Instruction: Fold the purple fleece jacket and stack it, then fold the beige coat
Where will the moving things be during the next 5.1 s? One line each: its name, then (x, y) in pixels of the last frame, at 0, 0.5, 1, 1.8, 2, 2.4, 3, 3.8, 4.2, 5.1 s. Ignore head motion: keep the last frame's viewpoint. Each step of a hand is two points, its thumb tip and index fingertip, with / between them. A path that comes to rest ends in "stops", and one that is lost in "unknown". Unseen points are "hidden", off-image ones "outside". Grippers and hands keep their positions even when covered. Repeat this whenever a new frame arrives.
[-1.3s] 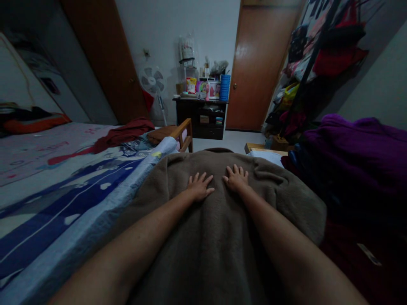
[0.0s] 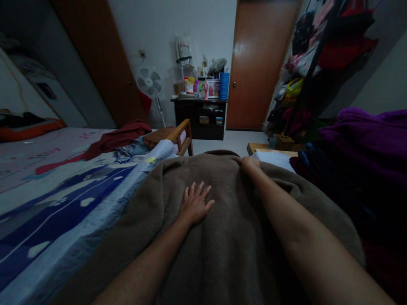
beige fleece coat: (219, 225) (220, 223) (221, 221) (216, 226) (214, 232) (211, 261) outside (214, 266) (208, 274) (202, 304)

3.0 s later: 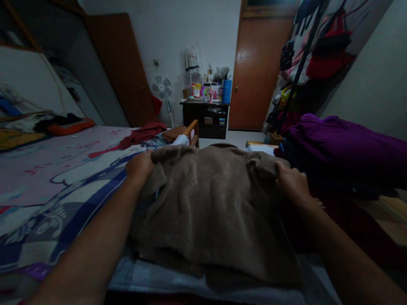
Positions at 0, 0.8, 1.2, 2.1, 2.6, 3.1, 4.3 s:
left hand: (155, 160)/(155, 155) (197, 225)/(202, 209) (188, 253)/(196, 218) (168, 220)/(178, 211) (195, 283)/(201, 263) (194, 261)/(199, 259) (209, 275)/(214, 267)

